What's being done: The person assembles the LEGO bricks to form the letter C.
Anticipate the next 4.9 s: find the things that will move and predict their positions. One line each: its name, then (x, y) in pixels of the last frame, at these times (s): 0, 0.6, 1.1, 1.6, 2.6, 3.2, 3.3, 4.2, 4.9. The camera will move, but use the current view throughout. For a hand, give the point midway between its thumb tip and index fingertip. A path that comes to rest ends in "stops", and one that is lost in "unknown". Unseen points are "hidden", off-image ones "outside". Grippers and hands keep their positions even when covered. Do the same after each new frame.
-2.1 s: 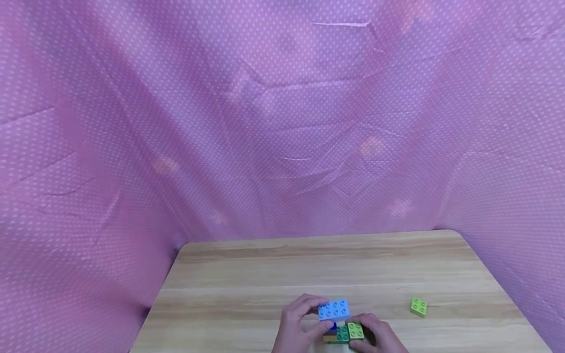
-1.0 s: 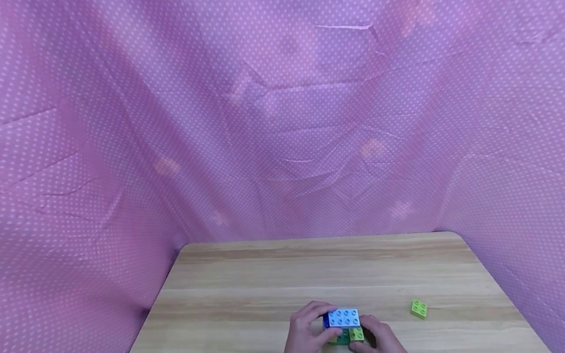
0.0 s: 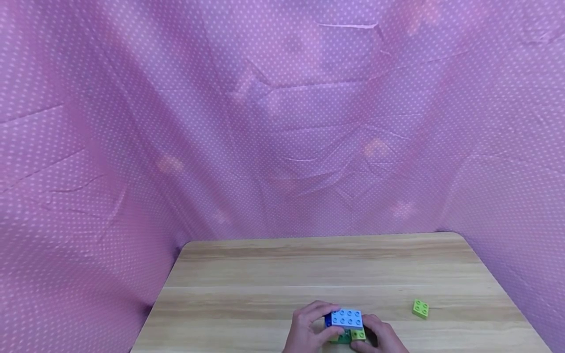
lime green 2x2 brick: (421, 309) (421, 309) (421, 309) (421, 309) (420, 304) (404, 309) (398, 309) (370, 321) (368, 322)
right hand: (344, 329) (345, 330) (344, 329) (365, 312) (408, 296) (394, 305) (387, 305) (361, 319) (356, 321)

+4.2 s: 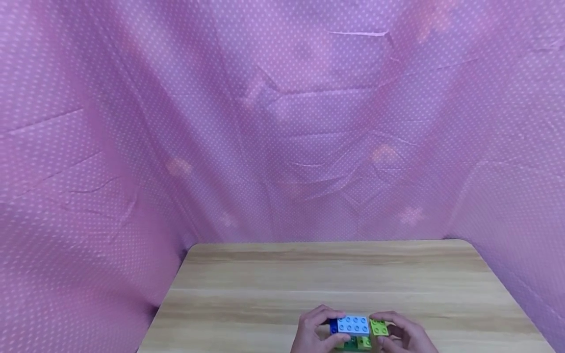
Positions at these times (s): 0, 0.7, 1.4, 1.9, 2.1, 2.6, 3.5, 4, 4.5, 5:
right hand: (368, 326) (363, 327) (357, 328) (358, 327) stops

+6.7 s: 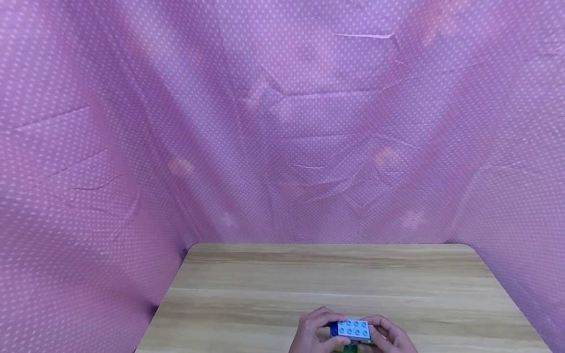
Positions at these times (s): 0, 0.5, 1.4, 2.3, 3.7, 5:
light blue 2x4 brick: (354, 329) (353, 328) (356, 333) (354, 322) (364, 330) (363, 348)
lime green 2x2 brick: hidden hidden hidden (368, 335) (382, 340) (383, 350)
left hand: (344, 327) (345, 327) (348, 331) (339, 321) (346, 332) outside
right hand: (356, 324) (356, 323) (359, 326) (356, 326) (356, 332) (360, 351)

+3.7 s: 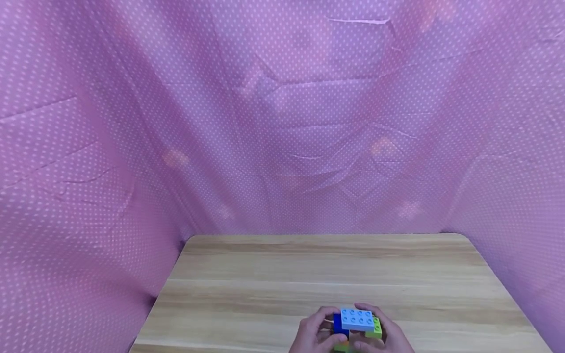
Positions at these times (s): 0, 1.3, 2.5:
light blue 2x4 brick: (358, 319) (357, 336) (352, 337)
lime green 2x2 brick: (375, 328) (376, 338) (372, 340)
left hand: (340, 321) (344, 344) (340, 348)
right hand: (350, 321) (354, 338) (352, 342)

